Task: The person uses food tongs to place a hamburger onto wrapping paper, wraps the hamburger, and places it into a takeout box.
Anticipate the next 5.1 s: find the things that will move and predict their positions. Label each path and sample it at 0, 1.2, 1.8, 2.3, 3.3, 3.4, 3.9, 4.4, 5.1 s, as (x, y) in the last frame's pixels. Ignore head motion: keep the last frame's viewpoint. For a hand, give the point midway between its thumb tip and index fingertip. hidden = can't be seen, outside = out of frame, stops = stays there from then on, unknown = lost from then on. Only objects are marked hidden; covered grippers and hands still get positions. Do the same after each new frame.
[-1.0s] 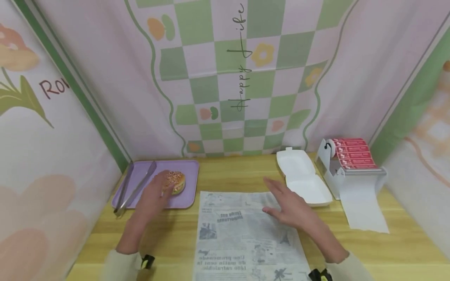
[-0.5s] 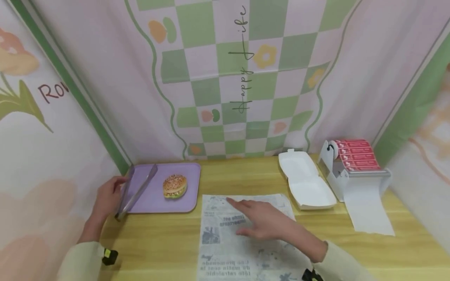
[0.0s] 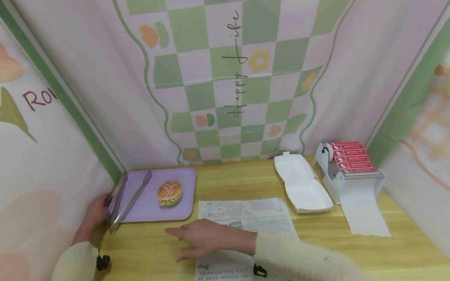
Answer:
metal food tongs: (127, 201) (127, 197) (129, 195) (130, 187) (130, 194) (136, 194) (166, 188) (184, 188) (187, 192)
right hand: (180, 244) (134, 207) (140, 203) (141, 192) (150, 201) (156, 199) (186, 191) (201, 188) (205, 195)

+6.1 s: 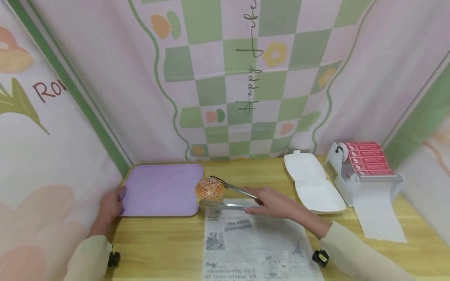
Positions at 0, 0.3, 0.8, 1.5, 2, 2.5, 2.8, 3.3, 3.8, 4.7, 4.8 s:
metal food tongs: (231, 197) (245, 207) (271, 225) (284, 247) (288, 246) (298, 244) (292, 227) (241, 202) (195, 185) (173, 190) (173, 188)
sesame hamburger: (210, 191) (223, 200) (245, 216) (260, 236) (256, 242) stops
right hand: (251, 199) (266, 208) (293, 229) (308, 251) (312, 250) (322, 246) (313, 231) (261, 209) (217, 190) (184, 192) (183, 193)

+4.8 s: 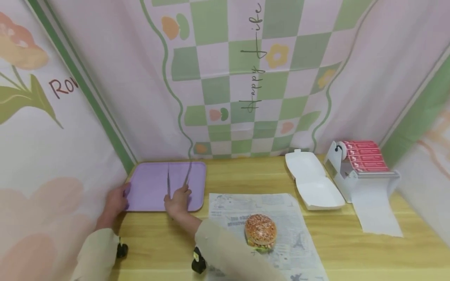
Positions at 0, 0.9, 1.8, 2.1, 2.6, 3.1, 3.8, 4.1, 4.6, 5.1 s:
newsprint wrapping paper: (262, 239) (262, 239) (261, 240) (257, 236) (250, 237) (248, 239) (250, 238) stops
left hand: (136, 192) (142, 191) (221, 225) (219, 223) (221, 223) (216, 232) (252, 210) (256, 212) (262, 214) (259, 211)
right hand: (187, 189) (190, 180) (250, 197) (253, 194) (245, 194) (251, 191) (253, 187) (268, 190) (296, 251) (290, 249)

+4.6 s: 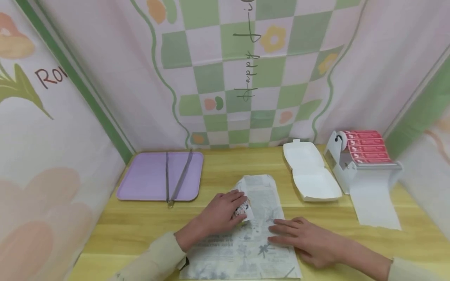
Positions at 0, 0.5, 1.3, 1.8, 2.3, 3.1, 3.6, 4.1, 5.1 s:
newsprint wrapping paper: (245, 229) (245, 228) (235, 219) (231, 217) (231, 216) (235, 213) (235, 215) (236, 216) (233, 219)
left hand: (256, 206) (253, 203) (253, 205) (250, 206) (228, 196) (248, 222) (245, 222) (245, 225) (221, 243)
right hand: (289, 243) (283, 241) (264, 207) (246, 193) (251, 194) (277, 208) (286, 213) (268, 203) (241, 219)

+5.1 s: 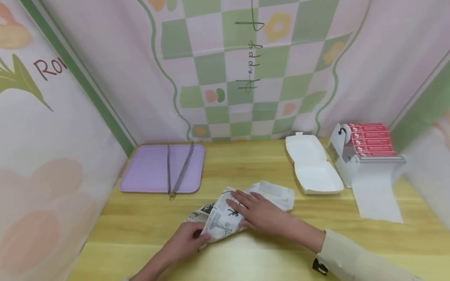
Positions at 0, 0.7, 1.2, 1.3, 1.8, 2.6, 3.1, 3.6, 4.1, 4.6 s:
newsprint wrapping paper: (234, 212) (233, 212) (233, 213) (233, 214) (245, 215) (257, 219) (256, 216) (260, 222) (258, 215) (256, 214)
left hand: (222, 236) (210, 251) (203, 248) (211, 230) (251, 212) (269, 214) (269, 215) (269, 214) stops
right hand: (243, 212) (242, 213) (243, 213) (243, 214) (267, 207) (261, 164) (257, 173) (263, 183) (265, 179) (266, 174)

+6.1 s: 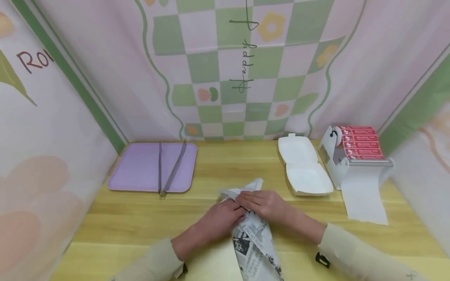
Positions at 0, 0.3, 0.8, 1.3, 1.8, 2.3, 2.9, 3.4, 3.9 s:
left hand: (256, 213) (249, 202) (250, 200) (255, 204) (263, 215) (264, 216) (263, 212) (240, 190) (233, 195)
right hand: (251, 200) (253, 204) (273, 181) (265, 184) (272, 175) (266, 182) (258, 193) (260, 197) (259, 206)

